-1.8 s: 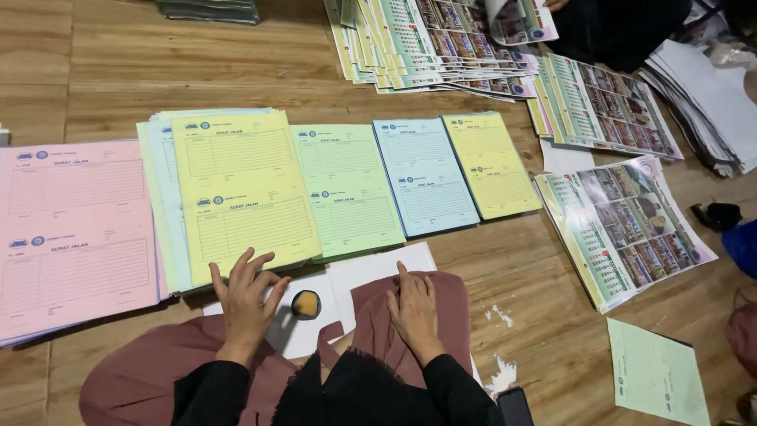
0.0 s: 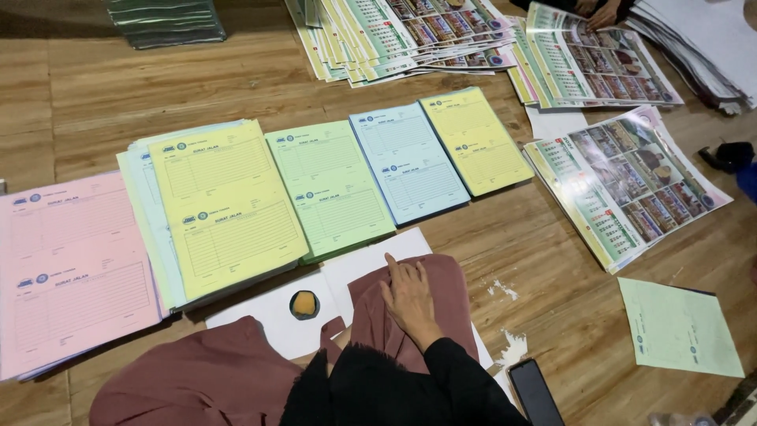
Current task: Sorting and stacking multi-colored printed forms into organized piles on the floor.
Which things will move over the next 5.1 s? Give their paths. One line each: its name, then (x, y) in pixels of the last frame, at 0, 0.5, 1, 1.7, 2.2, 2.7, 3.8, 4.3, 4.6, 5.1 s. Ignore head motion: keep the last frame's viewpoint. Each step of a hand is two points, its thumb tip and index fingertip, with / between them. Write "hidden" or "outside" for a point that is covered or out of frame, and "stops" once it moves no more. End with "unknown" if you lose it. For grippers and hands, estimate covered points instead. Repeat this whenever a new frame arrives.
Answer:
right hand: (382, 280)/(387, 254) (382, 281)/(388, 255) (382, 281)/(387, 255) (383, 284)/(389, 259) (382, 285)/(387, 259) (381, 290)/(387, 261) (315, 350)/(313, 312) (312, 351)/(313, 314) (322, 344)/(323, 339) (324, 344)/(320, 339)

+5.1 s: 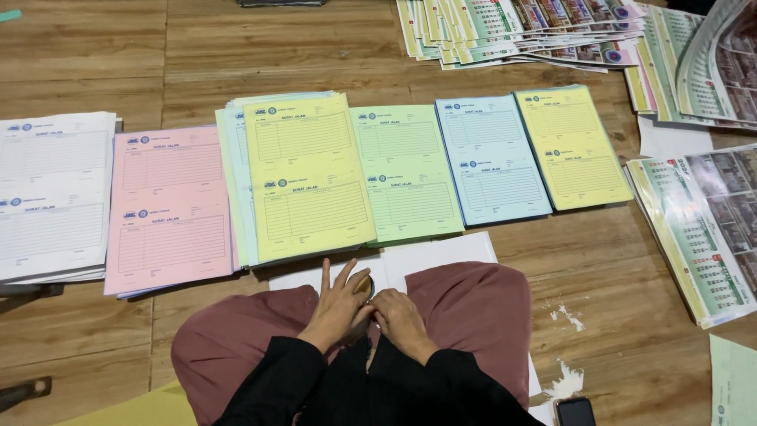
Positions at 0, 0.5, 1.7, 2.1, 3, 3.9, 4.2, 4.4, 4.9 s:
yellow form sheet: (571, 147) (571, 147) (565, 141) (570, 151) (517, 158) (487, 158) (491, 153) (496, 141) (495, 140)
blue form sheet: (492, 159) (492, 159) (492, 159) (492, 159) (492, 159) (492, 159) (492, 159) (478, 169) (475, 161)
left hand: (372, 308)/(367, 298) (362, 291)/(362, 267) (350, 269)/(353, 260) (350, 272)/(352, 267) (290, 354)/(290, 341) (317, 324)/(314, 317) (317, 322)/(312, 315) stops
right hand: (377, 312)/(374, 307) (471, 217)/(480, 222) (589, 199)/(595, 195) (599, 199)/(619, 199) (533, 135)/(532, 134) (473, 227)/(472, 219) (490, 206)/(475, 185) (513, 178)/(492, 143) (518, 152)/(502, 147)

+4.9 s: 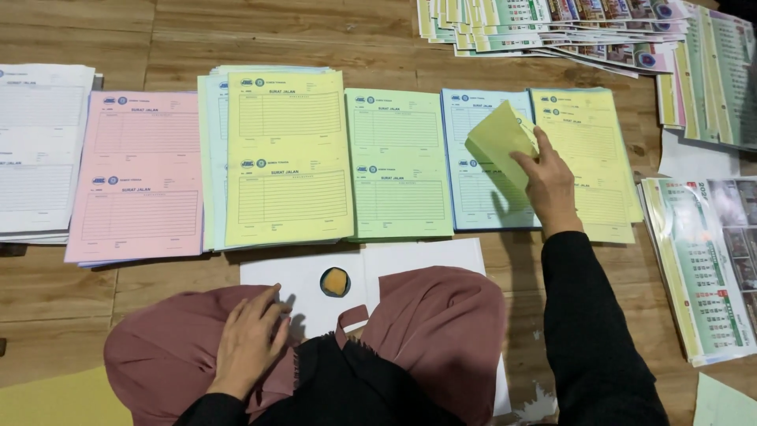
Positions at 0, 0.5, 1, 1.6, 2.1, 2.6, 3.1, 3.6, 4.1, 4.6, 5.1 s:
yellow form sheet: (509, 149) (517, 174) (526, 143) (432, 176) (437, 185) (437, 163) (439, 164) (444, 166) (451, 165) (404, 97) (296, 157)
white form sheet: (38, 149) (38, 149) (38, 149) (38, 149) (6, 147) outside (124, 176) (132, 189) (108, 104) (267, 158) hidden
blue form sheet: (485, 166) (476, 155) (500, 152) (407, 129) (416, 150) (412, 137) (413, 137) (405, 135) hidden hidden hidden
green form sheet: (399, 163) (399, 163) (399, 163) (395, 167) (419, 218) (426, 205) (422, 202) (427, 203) (436, 187) hidden hidden
pink form sheet: (138, 175) (138, 175) (138, 175) (138, 175) (138, 175) (138, 175) (138, 175) (195, 186) (143, 119) hidden hidden
left hand: (286, 322)/(281, 313) (286, 326)/(283, 313) (225, 267)/(225, 255) (86, 234)/(74, 206) (46, 232)/(53, 235) outside (192, 256)/(195, 238) (182, 246)/(172, 250) (146, 152)/(150, 152) (337, 243)/(339, 231) (296, 271)/(297, 266)
right hand: (535, 162)/(517, 154) (490, 233)/(493, 225) (522, 177)/(530, 178) (392, 252)/(398, 230) (421, 253)/(428, 249) (431, 233)/(439, 239) (435, 234)/(436, 231) (440, 231)/(445, 235) (461, 229)/(492, 221) (351, 158)/(329, 154) (264, 244)/(247, 227)

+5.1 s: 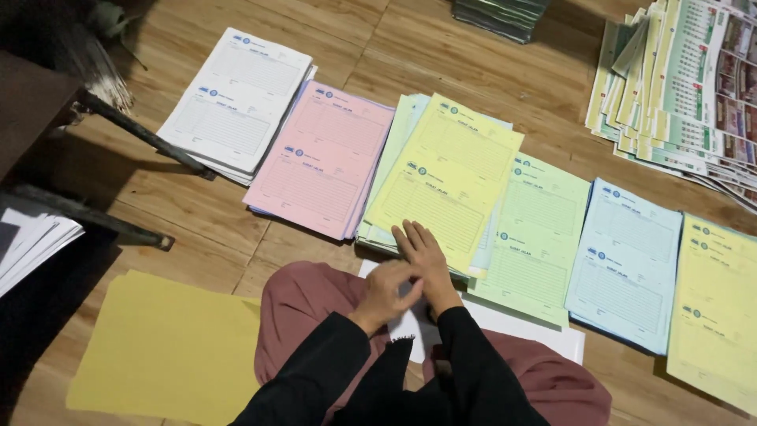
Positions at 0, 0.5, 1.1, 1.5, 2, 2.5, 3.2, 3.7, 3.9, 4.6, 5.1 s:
yellow form sheet: (719, 317) (728, 304) outside (656, 274) (649, 271) (657, 266) (621, 230) (545, 239) (555, 242) (555, 233) (555, 234)
blue form sheet: (625, 264) (625, 264) (625, 264) (625, 264) (606, 257) (633, 275) (615, 229) (504, 204) (505, 207) (525, 252) (535, 256)
green form sheet: (532, 243) (532, 243) (532, 243) (532, 243) (532, 243) (532, 243) (532, 243) (491, 252) (504, 258) (522, 272) (525, 270)
left hand: (425, 281)/(425, 277) (408, 278)/(413, 240) (404, 277)/(416, 243) (403, 278)/(413, 245) (403, 280)/(413, 248) (403, 285)/(408, 250) (402, 287)/(411, 252) (281, 185)/(276, 162) (248, 173)/(245, 150) (222, 156)/(222, 157) (224, 131)/(227, 123)
right hand: (397, 247)/(392, 227) (669, 329)/(683, 316) (725, 310)/(725, 299) (597, 330)/(603, 313) (622, 330)/(636, 322) (663, 331)/(674, 337) (575, 268)/(575, 275) (506, 294)/(503, 290) (518, 292)/(521, 289) (540, 294)/(549, 293) (539, 292)/(548, 293)

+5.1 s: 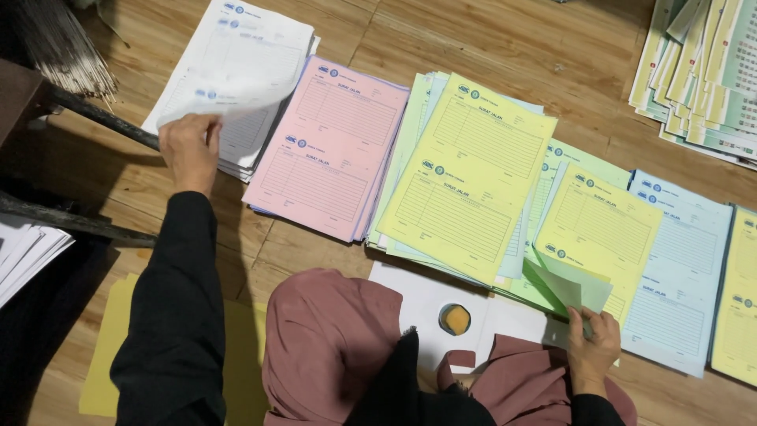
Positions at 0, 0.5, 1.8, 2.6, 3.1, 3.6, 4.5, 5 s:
yellow form sheet: (595, 243) (598, 249) (648, 194) (462, 170) stops
yellow form sheet: (738, 302) (738, 302) (738, 302) (738, 302) (752, 298) (751, 297) (681, 253) (594, 234)
white form sheet: (231, 77) (303, 171) (457, 170) hidden hidden hidden hidden hidden
blue form sheet: (577, 282) (594, 308) hidden hidden hidden hidden hidden hidden
pink form sheet: (326, 148) (326, 148) (490, 162) hidden hidden hidden hidden hidden
left hand: (214, 129)/(216, 120) (333, 248)/(351, 229) (488, 269)/(501, 265) (429, 273)/(427, 237) (423, 268)/(417, 230) (426, 269)/(421, 229) (423, 269)/(422, 233) (417, 273)/(417, 237)
right hand: (573, 310)/(584, 311) (578, 314)/(586, 315) (638, 233)/(634, 219) (561, 268)/(570, 248) (742, 398)/(744, 368) outside (710, 321)/(721, 329) (532, 280)/(534, 278)

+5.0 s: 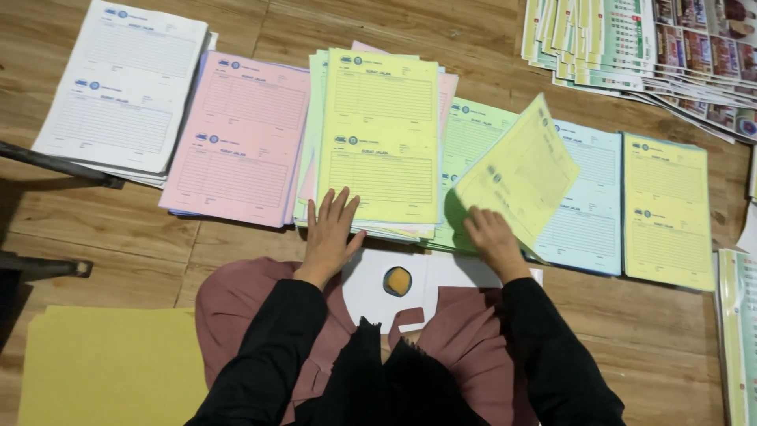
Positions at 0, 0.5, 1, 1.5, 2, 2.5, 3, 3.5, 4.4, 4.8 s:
yellow form sheet: (520, 178) (508, 208) (519, 178) (517, 178) (521, 177) (524, 186) (523, 176) (516, 94) (384, 124) (383, 120)
white form sheet: (122, 85) (122, 85) (122, 85) (156, 90) (211, 95) (245, 150) (247, 84) (391, 139) hidden hidden
green form sheet: (467, 160) (467, 179) (499, 198) (500, 205) (501, 199) (496, 202) (498, 189) hidden hidden hidden
pink form sheet: (237, 137) (237, 137) (237, 137) (237, 137) (237, 137) (284, 128) (245, 89) (391, 130) hidden hidden
left hand: (363, 232)/(357, 199) (364, 236)/(357, 203) (171, 165)/(164, 137) (142, 147)/(145, 146) (238, 146)/(239, 144) (265, 199)/(263, 199) (242, 125)/(233, 103) (412, 228)/(429, 210) (157, 169)/(153, 132) (144, 151)/(146, 150)
right hand: (468, 222)/(469, 219) (466, 253)/(465, 251) (518, 225)/(521, 234) (506, 237)/(511, 245) (508, 234)/(512, 251) (506, 240)/(510, 248) (516, 230)/(520, 234) (522, 152)/(519, 140) (336, 214)/(335, 184) (336, 214)/(335, 183)

